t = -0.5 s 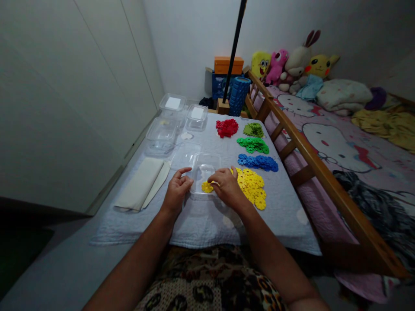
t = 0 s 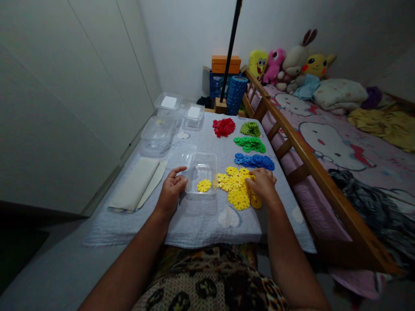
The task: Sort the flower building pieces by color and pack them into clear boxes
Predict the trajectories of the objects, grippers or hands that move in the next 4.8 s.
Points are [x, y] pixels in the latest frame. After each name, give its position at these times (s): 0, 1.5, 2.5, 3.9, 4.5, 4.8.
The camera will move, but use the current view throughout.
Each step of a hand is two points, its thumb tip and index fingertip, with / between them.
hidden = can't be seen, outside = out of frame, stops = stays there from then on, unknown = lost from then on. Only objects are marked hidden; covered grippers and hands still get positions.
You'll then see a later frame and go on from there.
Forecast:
yellow flower piece: [250, 179] [205, 185] [205, 185] hidden hidden hidden
yellow flower piece: hidden hidden [231, 175] [197, 187] stops
yellow flower piece: hidden hidden hidden hidden [224, 177] [216, 172]
right hand: [248, 178]/[248, 175] [216, 177]/[211, 179] [234, 175]/[235, 176] [220, 179]/[220, 175] [225, 180]/[225, 175] [216, 176]/[217, 169]

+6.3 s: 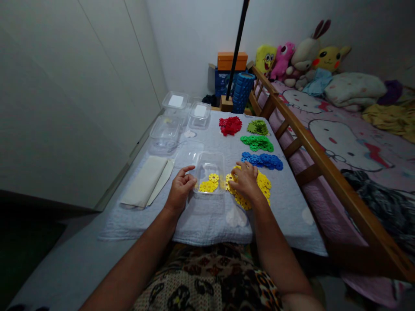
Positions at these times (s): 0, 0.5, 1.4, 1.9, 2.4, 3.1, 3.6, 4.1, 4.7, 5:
yellow flower piece: [231, 178] [234, 174] [212, 178] hidden hidden hidden hidden hidden hidden hidden
yellow flower piece: hidden hidden hidden hidden [232, 175] [205, 178] [205, 179] hidden hidden hidden
yellow flower piece: hidden hidden hidden hidden hidden hidden hidden [236, 171] [225, 164] [212, 176]
right hand: [231, 180]/[232, 177] [237, 173]/[236, 173] [218, 170]/[212, 168] [228, 187]/[226, 181] [233, 178]/[232, 172] [208, 178]/[205, 178] [234, 165]/[231, 163] [237, 173]/[238, 169] [226, 170]/[225, 163] [214, 181]/[213, 174]

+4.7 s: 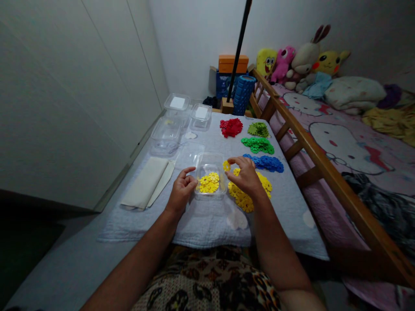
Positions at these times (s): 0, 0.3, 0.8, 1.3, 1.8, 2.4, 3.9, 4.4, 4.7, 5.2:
yellow flower piece: [226, 166] [213, 178] [214, 177] hidden hidden hidden hidden hidden hidden hidden
yellow flower piece: hidden hidden hidden [242, 175] [239, 173] [213, 179] hidden hidden hidden hidden
yellow flower piece: hidden hidden hidden hidden hidden hidden [230, 163] [210, 175] [209, 178] hidden
right hand: [227, 172]/[226, 164] [215, 183]/[214, 176] [235, 167]/[232, 164] [246, 178]/[244, 176] [242, 174]/[241, 174] [218, 177]/[213, 179] [235, 162]/[233, 163] [214, 171]/[209, 172] [222, 166]/[216, 165] [244, 173]/[241, 171]

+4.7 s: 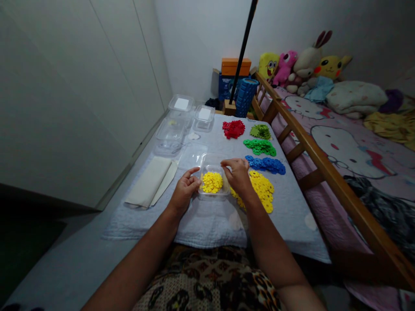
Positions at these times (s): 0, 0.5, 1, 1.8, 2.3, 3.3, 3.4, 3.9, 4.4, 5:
yellow flower piece: hidden [243, 173] [241, 172] [216, 178] hidden hidden hidden hidden hidden hidden
yellow flower piece: hidden hidden hidden hidden hidden [233, 183] [233, 179] [214, 174] hidden hidden
right hand: [225, 167]/[219, 165] [246, 174]/[243, 172] [245, 171]/[241, 171] [221, 171]/[218, 174] [240, 181]/[237, 177] [234, 181]/[235, 181] [234, 176]/[236, 177] [215, 167]/[213, 169] [224, 168]/[220, 167] [233, 188]/[231, 183]

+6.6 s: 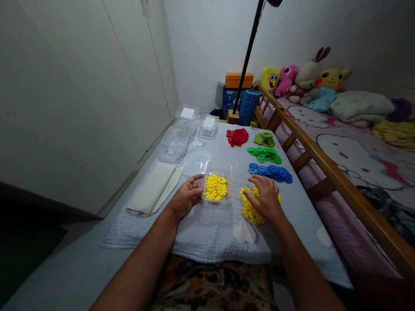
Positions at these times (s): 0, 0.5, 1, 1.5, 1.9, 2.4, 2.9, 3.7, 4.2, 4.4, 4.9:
yellow flower piece: hidden hidden hidden [253, 179] [249, 178] [243, 173] [221, 178] hidden hidden hidden hidden
yellow flower piece: hidden hidden hidden hidden hidden hidden hidden [257, 189] [254, 187] [245, 181] [221, 186]
left hand: [205, 189]/[204, 177] [206, 189]/[204, 177] [205, 188]/[203, 177] [205, 188]/[203, 176] [206, 188]/[204, 177] [205, 188]/[204, 177] [205, 188]/[203, 177] [205, 184]/[201, 176] [207, 167]/[202, 160] stops
right hand: [245, 190]/[246, 181] [239, 207]/[245, 191] [251, 185]/[251, 180] [255, 183]/[255, 184] [251, 180]/[251, 180] [248, 174]/[244, 175] [223, 174]/[221, 175] [258, 193]/[256, 187] [258, 185]/[253, 185] [249, 181]/[246, 179] [224, 189]/[221, 189]

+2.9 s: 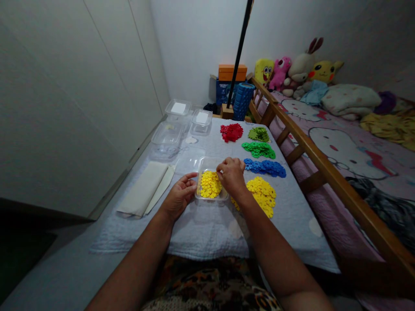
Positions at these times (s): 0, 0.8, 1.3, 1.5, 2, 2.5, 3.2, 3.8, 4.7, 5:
yellow flower piece: hidden [252, 185] [249, 183] [240, 178] [216, 184] hidden hidden hidden hidden hidden
yellow flower piece: hidden hidden hidden hidden hidden [254, 185] [233, 173] [218, 177] hidden hidden
yellow flower piece: hidden hidden hidden hidden hidden hidden hidden hidden [262, 188] [254, 184]
left hand: [199, 187]/[197, 175] [199, 183]/[196, 175] [201, 165]/[196, 158] [200, 167]/[196, 160] [201, 168]/[197, 161] [203, 168]/[200, 161] stops
right hand: [218, 171]/[216, 173] [253, 189]/[251, 183] [253, 180]/[248, 181] [244, 178]/[241, 176] [219, 186]/[216, 187] [255, 186]/[253, 181] [237, 173]/[234, 174] [225, 171]/[221, 171] [264, 190]/[263, 185] [258, 184]/[255, 185]

